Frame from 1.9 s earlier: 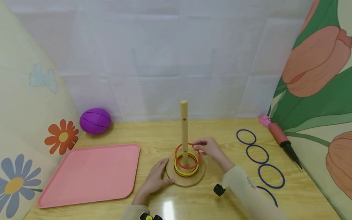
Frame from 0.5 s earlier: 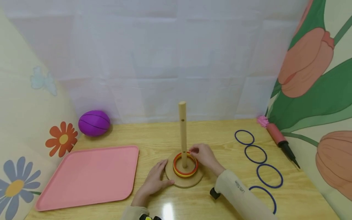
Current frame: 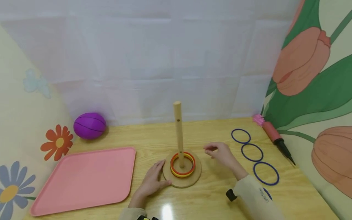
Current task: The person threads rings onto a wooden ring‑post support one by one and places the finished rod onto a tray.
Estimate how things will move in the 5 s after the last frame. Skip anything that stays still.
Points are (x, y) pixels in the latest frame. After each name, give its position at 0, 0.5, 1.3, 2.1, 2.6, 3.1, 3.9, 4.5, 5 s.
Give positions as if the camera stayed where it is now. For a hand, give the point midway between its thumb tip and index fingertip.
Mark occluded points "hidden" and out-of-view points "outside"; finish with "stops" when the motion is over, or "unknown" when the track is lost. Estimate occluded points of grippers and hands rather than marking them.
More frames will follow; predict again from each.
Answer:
blue ring: (259, 199) (259, 199) (258, 199) (258, 198) (247, 187) (224, 159) (179, 113) (179, 142) (182, 160)
right hand: (193, 149) (220, 160) (241, 182) (242, 182) (236, 175) (219, 150) (184, 113) (179, 137) (179, 150)

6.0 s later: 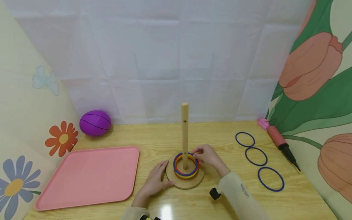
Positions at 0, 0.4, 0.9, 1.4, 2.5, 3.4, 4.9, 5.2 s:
blue ring: (271, 179) (271, 179) (271, 179) (271, 179) (271, 179) (248, 160) (185, 137) (186, 152)
right hand: (182, 154) (183, 154) (193, 149) (218, 149) (254, 166) (242, 150) (185, 130) (183, 141)

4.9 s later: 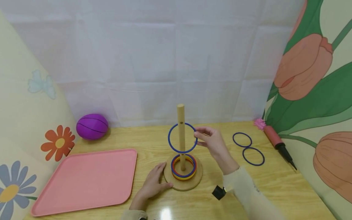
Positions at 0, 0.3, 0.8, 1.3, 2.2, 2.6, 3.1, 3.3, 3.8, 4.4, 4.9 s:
blue ring: (183, 138) (184, 153) (184, 165) stops
blue ring: (254, 156) (254, 156) (254, 156) (254, 156) (254, 156) (254, 156) (253, 157) (252, 158) (250, 158) (238, 152) (217, 131)
right hand: (182, 131) (180, 142) (178, 153) (179, 155) (207, 144) (226, 141) (236, 148) (239, 149) (240, 149) (232, 144) (213, 126)

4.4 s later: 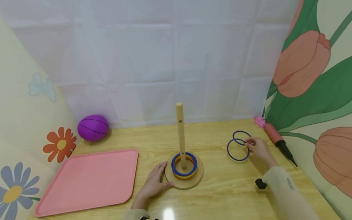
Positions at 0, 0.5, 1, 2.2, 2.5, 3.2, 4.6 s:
blue ring: (238, 150) (216, 129) (199, 110) (188, 141) (190, 157) (189, 165) (189, 166)
right hand: (232, 142) (212, 125) (199, 109) (187, 135) (187, 148) (186, 156) (235, 133)

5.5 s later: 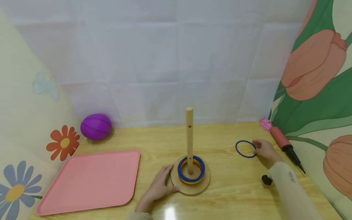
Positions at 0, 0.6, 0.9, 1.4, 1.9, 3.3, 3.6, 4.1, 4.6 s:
blue ring: (246, 149) (242, 153) (243, 155) (237, 149) (225, 133) (189, 139) (189, 155) (191, 166) (191, 168)
right hand: (240, 146) (238, 149) (237, 150) (233, 144) (223, 130) (189, 133) (188, 146) (188, 156) (189, 158)

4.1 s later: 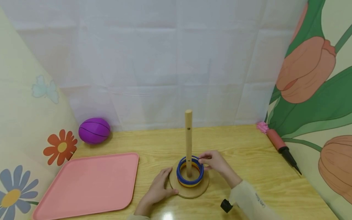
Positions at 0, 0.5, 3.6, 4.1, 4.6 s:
pink tray: (90, 185) (90, 185) hidden (108, 179) (116, 175)
right hand: (187, 158) (188, 160) (174, 156) (177, 157) (181, 155)

